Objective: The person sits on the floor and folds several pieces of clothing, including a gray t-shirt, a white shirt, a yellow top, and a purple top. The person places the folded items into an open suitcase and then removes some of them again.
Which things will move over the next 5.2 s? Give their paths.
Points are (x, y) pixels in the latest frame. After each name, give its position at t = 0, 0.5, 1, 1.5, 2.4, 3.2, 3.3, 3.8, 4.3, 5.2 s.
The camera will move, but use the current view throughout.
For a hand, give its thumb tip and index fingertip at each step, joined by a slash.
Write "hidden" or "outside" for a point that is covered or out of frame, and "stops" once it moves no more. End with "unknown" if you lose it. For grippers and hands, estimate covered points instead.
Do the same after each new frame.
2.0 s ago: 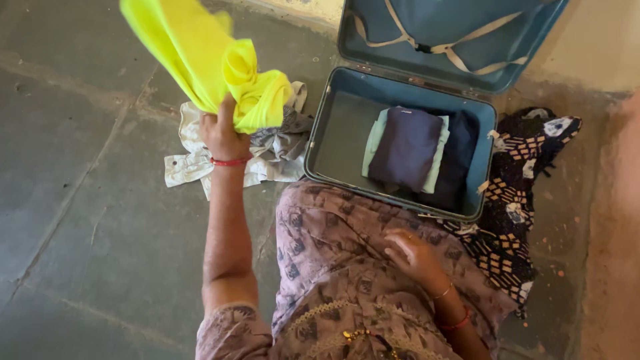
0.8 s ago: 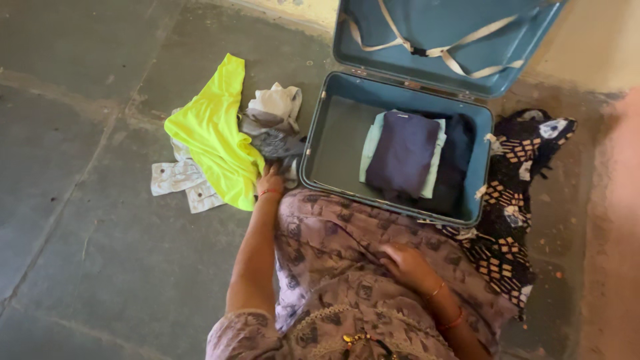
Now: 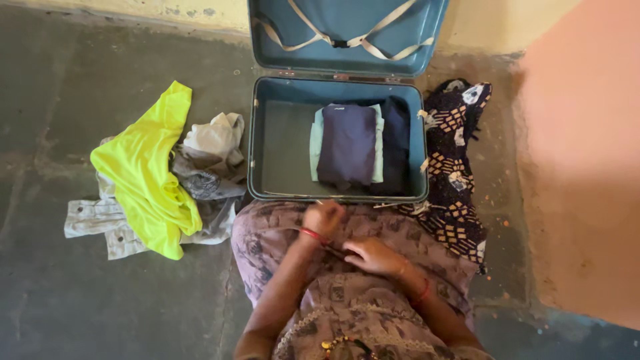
purple top: (347, 145) (347, 145) (355, 150) (360, 212) (374, 228) (424, 217) (415, 218) (408, 216) (414, 214) (398, 201)
left hand: (338, 210)/(334, 206) (354, 225)/(348, 221) (353, 219)/(350, 213) (344, 219)/(346, 201) (336, 211)/(338, 196) (336, 210)/(339, 198) (336, 210)/(339, 197) (336, 211)/(339, 198) (341, 212)/(344, 199) (336, 199)/(338, 201)
right hand: (347, 259)/(345, 249) (354, 182)/(353, 159) (378, 158)/(373, 145) (399, 217)/(380, 203) (404, 215)/(411, 200) (510, 190)/(516, 182) (503, 198)/(509, 192) (414, 233)/(427, 215) (442, 231)/(446, 219) (383, 239)/(384, 229)

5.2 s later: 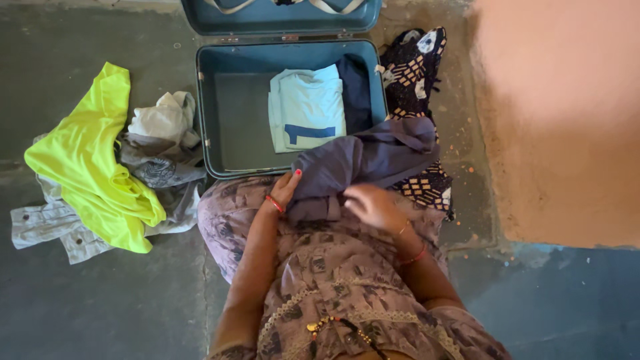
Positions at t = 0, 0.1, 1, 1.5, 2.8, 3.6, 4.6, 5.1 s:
purple top: (360, 165) (360, 165) (332, 168) (336, 170) (340, 175) (324, 179) (284, 136) (270, 142)
left hand: (299, 172)/(302, 173) (300, 172)/(304, 169) (297, 172)/(300, 165) (298, 178)/(301, 171) (273, 219)/(270, 211) (265, 234)/(268, 222) (203, 218)/(190, 198) (294, 229)/(291, 223)
right hand: (348, 204)/(349, 195) (354, 190)/(358, 184) (273, 258)/(260, 251) (316, 195)/(322, 164) (276, 250)/(273, 239) (350, 206)/(337, 191) (437, 170)/(440, 150) (339, 215)/(322, 187)

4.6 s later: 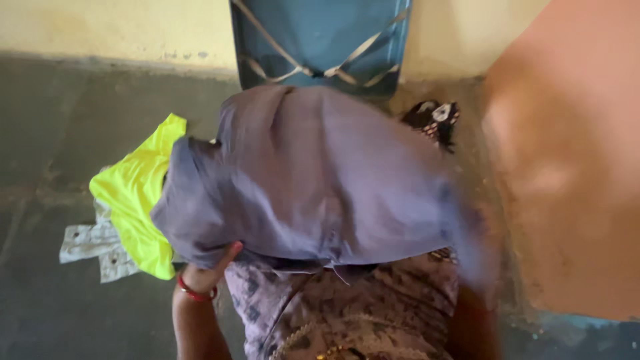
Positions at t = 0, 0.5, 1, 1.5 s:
purple top: (315, 180) (303, 184) (314, 224) (286, 211)
left hand: (236, 248)/(228, 229) (317, 267)/(315, 262) (309, 296)/(299, 245) (288, 231)/(272, 211)
right hand: (461, 222)/(463, 202) (362, 258)/(347, 230) (362, 285)/(345, 275) (358, 248)/(355, 231)

